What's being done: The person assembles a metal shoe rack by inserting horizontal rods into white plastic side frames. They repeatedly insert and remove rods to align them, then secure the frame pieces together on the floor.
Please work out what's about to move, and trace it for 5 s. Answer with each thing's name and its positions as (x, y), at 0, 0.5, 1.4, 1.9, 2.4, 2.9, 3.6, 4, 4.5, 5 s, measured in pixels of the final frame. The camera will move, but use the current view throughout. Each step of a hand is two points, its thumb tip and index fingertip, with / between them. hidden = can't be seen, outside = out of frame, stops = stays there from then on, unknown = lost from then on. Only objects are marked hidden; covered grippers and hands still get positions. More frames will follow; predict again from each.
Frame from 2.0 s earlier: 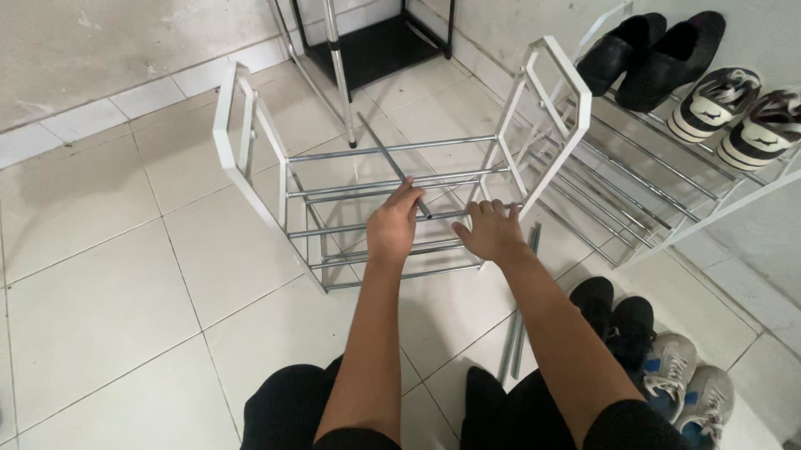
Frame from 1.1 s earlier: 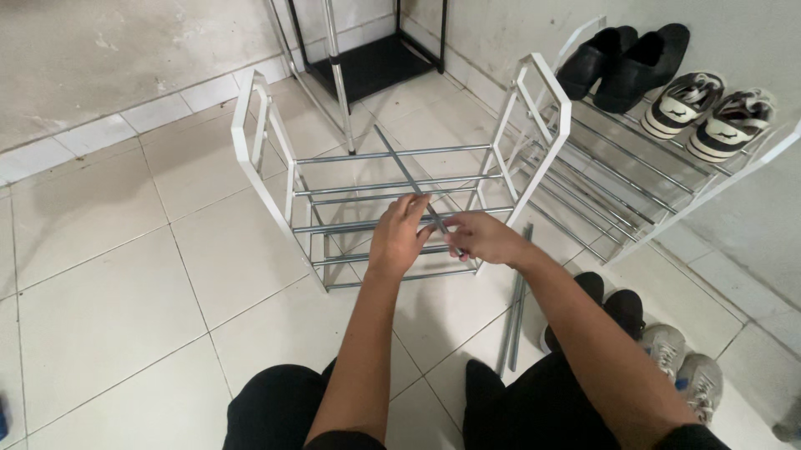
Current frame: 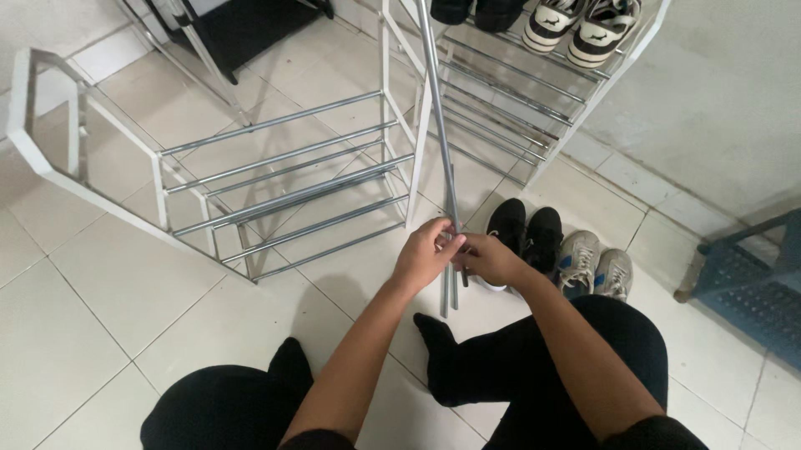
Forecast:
white-framed shoe rack, partly assembled: (282, 175) (282, 175) (282, 175) (282, 175) (282, 175) (300, 173) (302, 190) (303, 201) (305, 200) (295, 191)
metal rod: (442, 131) (461, 166) (450, 226) (433, 230) (379, 233) stops
metal rod: (294, 195) (294, 195) (294, 195) (294, 195) (294, 195) (312, 196) (323, 240) (332, 242) (336, 243) (328, 224)
left hand: (462, 240)/(456, 228) (451, 260)/(447, 257) (413, 287)/(408, 278) (407, 284)/(403, 274) (315, 267)/(297, 256) (208, 278)/(166, 277) (191, 295)/(180, 293) (189, 294)/(177, 296) (191, 294)/(181, 294) (197, 290)/(184, 290)
right hand: (458, 259)/(454, 257) (454, 260)/(456, 260) (440, 272)/(453, 267) (428, 265)/(438, 256) (341, 229)/(342, 210) (300, 224)/(290, 194) (268, 268)/(258, 252) (239, 288)/(249, 276) (222, 291)/(260, 290) (216, 294)/(238, 281)

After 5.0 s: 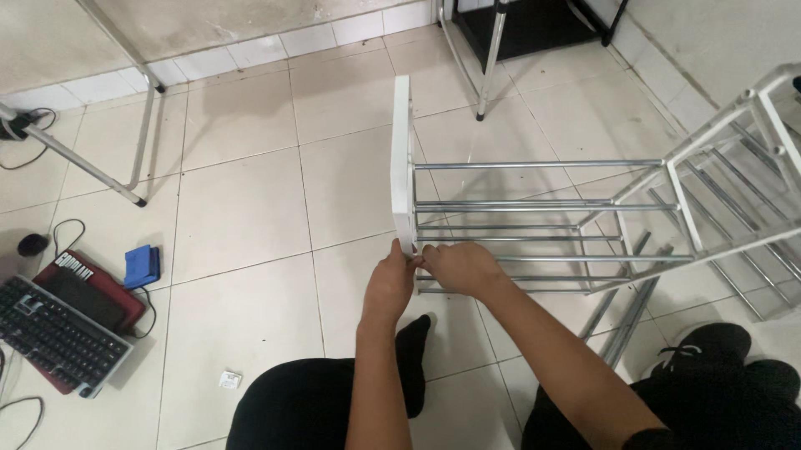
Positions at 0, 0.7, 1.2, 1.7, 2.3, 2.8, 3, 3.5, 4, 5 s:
white-framed shoe rack, partly assembled: (544, 212) (566, 240) (581, 248) (581, 246) (579, 249) (570, 248) (566, 252) (552, 264) (541, 250) (513, 236)
metal rod: (553, 259) (573, 284) (585, 297) (588, 292) (588, 295) (573, 300) (566, 297) (545, 300) (534, 290) (494, 283)
left hand: (417, 257)/(407, 250) (421, 259)/(411, 251) (429, 269)/(430, 256) (437, 262)/(428, 254) (436, 264)/(429, 264) (427, 264)/(419, 263) (416, 262)/(417, 254) (426, 275)/(390, 255) (555, 319)/(555, 285) (664, 317)/(651, 316)
right hand: (425, 266)/(444, 265) (434, 266)/(438, 261) (431, 267)/(435, 274) (444, 265)/(447, 265) (435, 271)/(438, 276) (442, 292)/(447, 282) (468, 291)/(466, 275) (632, 337)/(649, 341) (678, 333)/(694, 339) (687, 313)/(691, 313)

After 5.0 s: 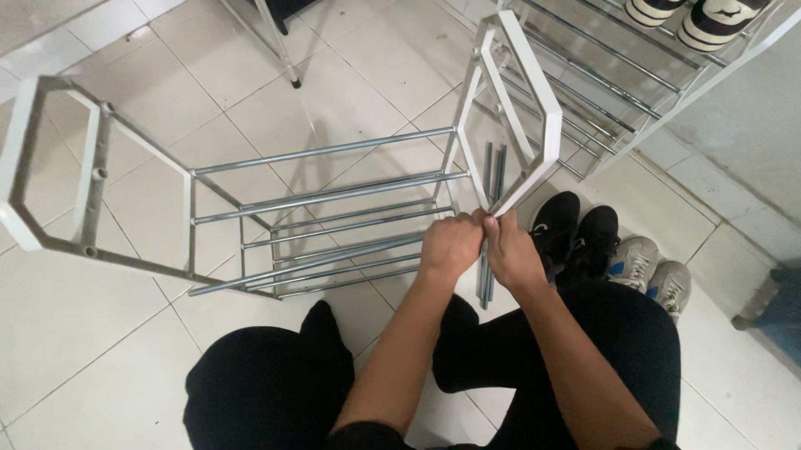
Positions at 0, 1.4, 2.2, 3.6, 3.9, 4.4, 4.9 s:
white-framed shoe rack, partly assembled: (328, 206) (324, 205) (318, 205) (311, 204) stops
metal rod: (335, 257) (334, 253) (328, 251) (319, 251) (316, 252) (317, 260) (315, 253)
left hand: (479, 224)/(471, 227) (457, 225)/(459, 221) (465, 226)/(448, 223) (456, 220)/(441, 223) (457, 222)/(440, 225) (450, 221)/(435, 221) (445, 228)/(429, 217)
right hand: (488, 216)/(494, 212) (473, 224)/(487, 217) (467, 216)/(481, 217) (467, 219)/(476, 211) stops

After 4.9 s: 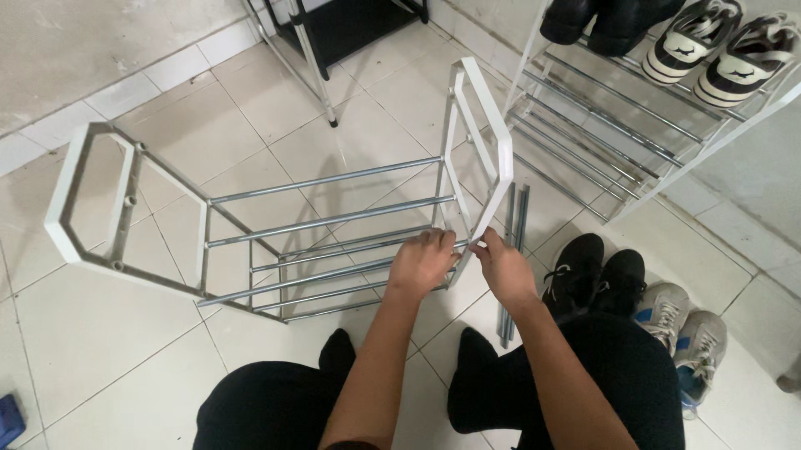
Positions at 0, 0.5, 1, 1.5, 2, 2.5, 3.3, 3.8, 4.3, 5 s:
white-framed shoe rack, partly assembled: (328, 230) (328, 229) (335, 230) (332, 231) (332, 231) (333, 230) (332, 229) (332, 220) (321, 212) (321, 212)
metal rod: (333, 274) (328, 272) (341, 276) (338, 276) (337, 278) (334, 271) (339, 288) (342, 311) (361, 312) (449, 276)
left hand: (456, 258)/(441, 247) (454, 249)/(444, 250) (448, 252)/(449, 238) (452, 249)/(450, 245) (458, 248)/(445, 248) (456, 249)/(452, 242) (473, 254)/(451, 256) (453, 253)/(443, 251) (456, 271)/(451, 265) (433, 281)/(411, 274)
right hand: (473, 248)/(483, 241) (471, 248)/(480, 238) (479, 244)/(490, 237) (478, 247)/(487, 234) (477, 245)/(485, 231) (478, 245)/(488, 234) (484, 249)/(488, 239) (475, 242)/(482, 217) (467, 266)/(461, 246) (540, 290)/(545, 282)

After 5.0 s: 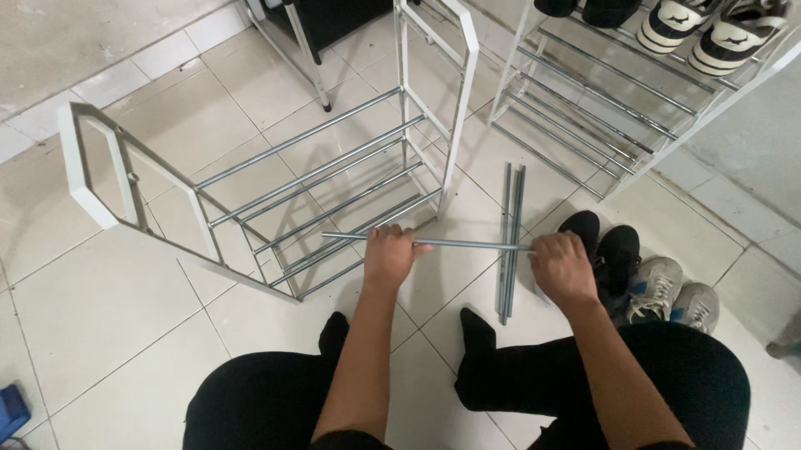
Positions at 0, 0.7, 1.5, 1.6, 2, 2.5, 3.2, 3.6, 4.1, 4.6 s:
metal rod: (444, 244) (544, 242) (494, 242) (490, 242) (496, 234) (566, 182) (493, 238) (501, 238) (512, 240) (507, 230)
left hand: (429, 250)/(408, 244) (427, 237)/(414, 202) (470, 273)/(466, 246) (474, 274)/(469, 249) (521, 255)/(507, 239) (524, 258)/(522, 250) (471, 285)/(473, 281) (457, 286)/(456, 278) (472, 305)/(472, 297) (447, 296)/(444, 281)
right hand: (532, 254)/(537, 245) (610, 263)/(614, 256) (548, 290)/(548, 290) (549, 291)/(546, 291) (535, 318)/(532, 317) (515, 268)/(511, 262) (481, 290)/(492, 290) (497, 292)/(497, 285) (505, 290)/(506, 285) (489, 277)/(493, 267)

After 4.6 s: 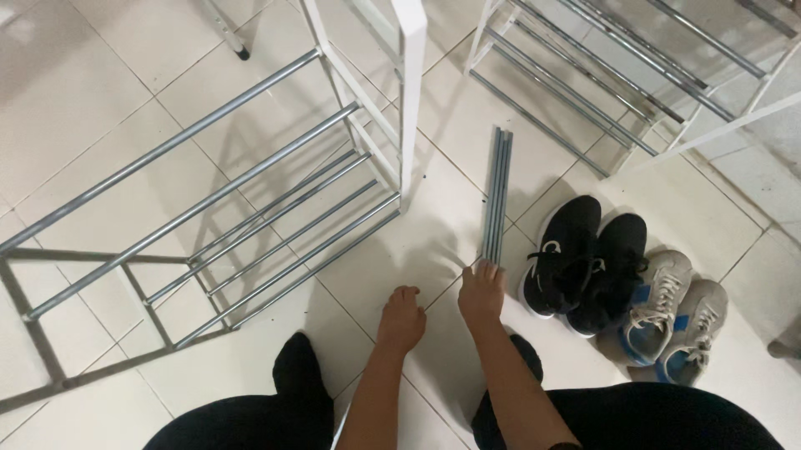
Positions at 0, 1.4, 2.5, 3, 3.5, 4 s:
white-framed shoe rack, partly assembled: (206, 222) (306, 227) (307, 229) (309, 197) (316, 197) (326, 216)
left hand: (421, 309)/(416, 290) (113, 326)/(37, 328) (119, 323)/(106, 333) (97, 294)/(74, 314) (99, 303)/(79, 312) (92, 317)/(86, 317)
right hand: (469, 280)/(474, 266) (437, 245)/(447, 211) (198, 302)/(190, 268) (195, 296)/(192, 271) (186, 284)/(187, 271) (178, 295)/(213, 279)

